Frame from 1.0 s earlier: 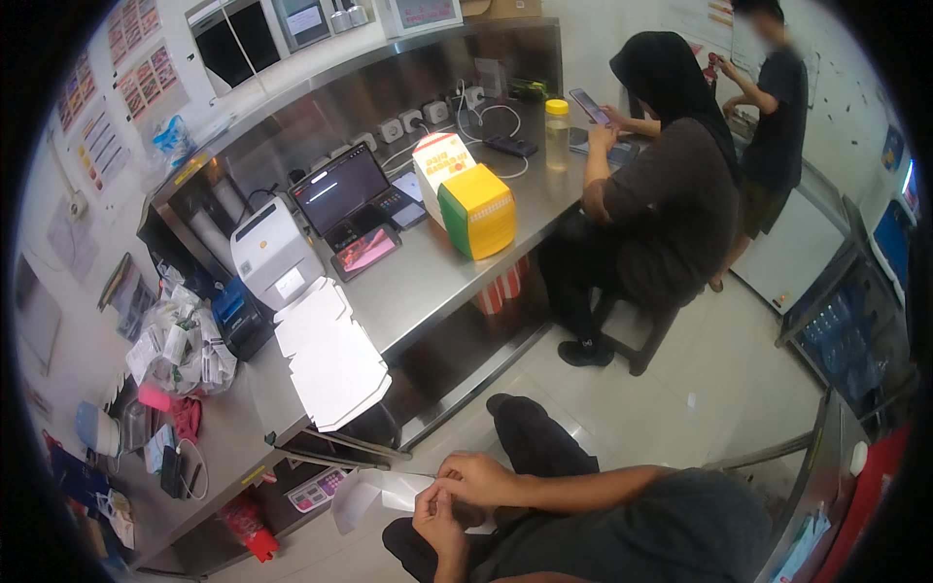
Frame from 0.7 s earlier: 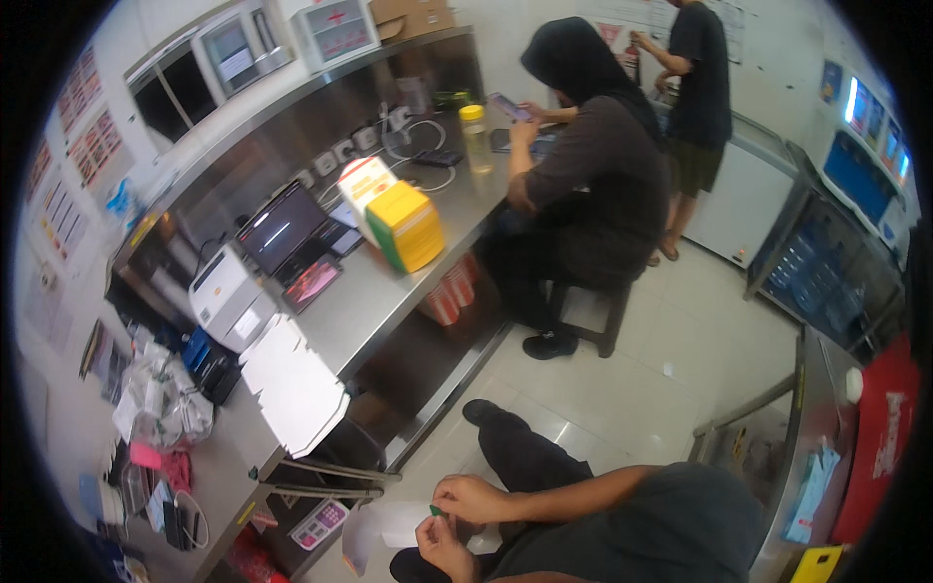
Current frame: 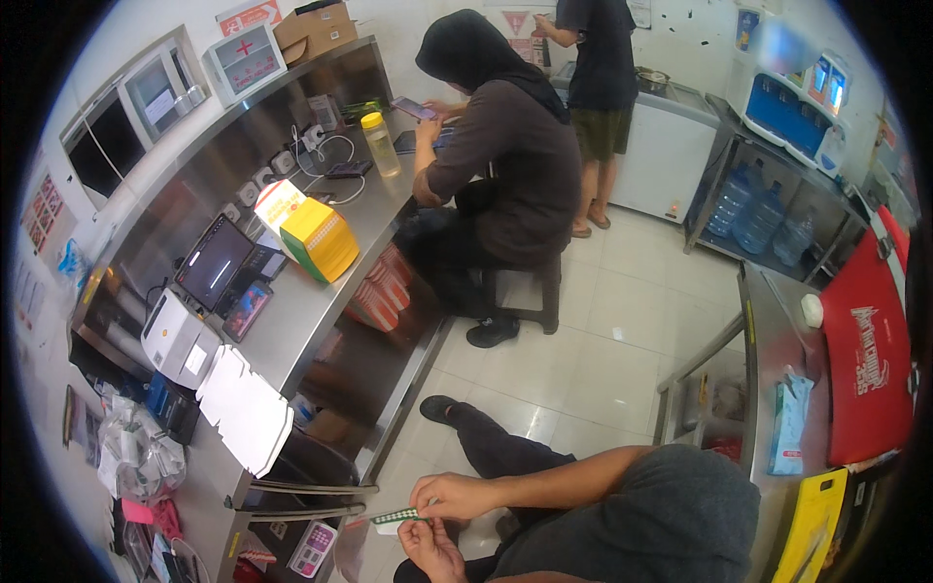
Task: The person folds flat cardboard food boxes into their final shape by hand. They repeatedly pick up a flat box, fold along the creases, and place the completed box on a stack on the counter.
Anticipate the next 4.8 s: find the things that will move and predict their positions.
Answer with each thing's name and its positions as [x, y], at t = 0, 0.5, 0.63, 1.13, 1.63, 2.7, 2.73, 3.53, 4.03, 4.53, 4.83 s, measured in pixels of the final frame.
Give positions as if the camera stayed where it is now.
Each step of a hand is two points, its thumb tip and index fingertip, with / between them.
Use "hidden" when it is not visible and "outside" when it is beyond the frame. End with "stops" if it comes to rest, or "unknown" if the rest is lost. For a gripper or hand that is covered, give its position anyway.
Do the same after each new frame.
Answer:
colorful cardboard food box: [382, 536] [398, 552] [396, 551] [396, 554] [410, 517] [435, 550] [434, 549] [438, 544] [437, 530] [382, 496] [361, 499]
left hand: [414, 523]/[410, 518] [452, 533]/[440, 525] [419, 536]/[416, 529] [426, 539]/[419, 531] [463, 541]/[455, 539] [428, 539]/[429, 533] [429, 539]/[430, 534] [435, 534]/[437, 532] [430, 523]/[428, 516] [387, 487]/[369, 489] [378, 487]/[351, 487]
right hand: [425, 516]/[428, 515] [433, 534]/[426, 530] [433, 532]/[430, 526] [437, 536]/[429, 525] [424, 510]/[412, 493] [439, 538]/[436, 532] [440, 537]/[436, 532] [439, 527]/[442, 527] [434, 511]/[432, 510] [392, 483]/[372, 479] [363, 493]/[337, 486]

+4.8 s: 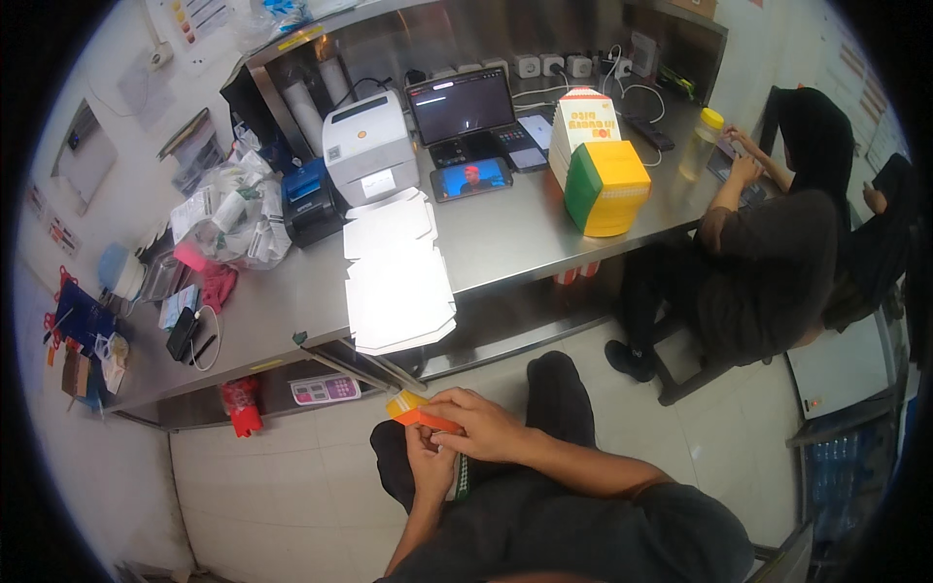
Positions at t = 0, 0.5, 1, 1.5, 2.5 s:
colorful cardboard food box: [434, 434] [419, 450] [403, 432] [408, 432] [388, 431]
left hand: [456, 434]/[432, 413] [398, 429]/[396, 419] [416, 418]/[410, 404] [416, 419]/[414, 410] [407, 432]/[394, 423]
right hand: [444, 437]/[426, 411] [429, 431]/[423, 418] [433, 419]/[425, 404] [432, 417]/[424, 410] [427, 434]/[420, 422]

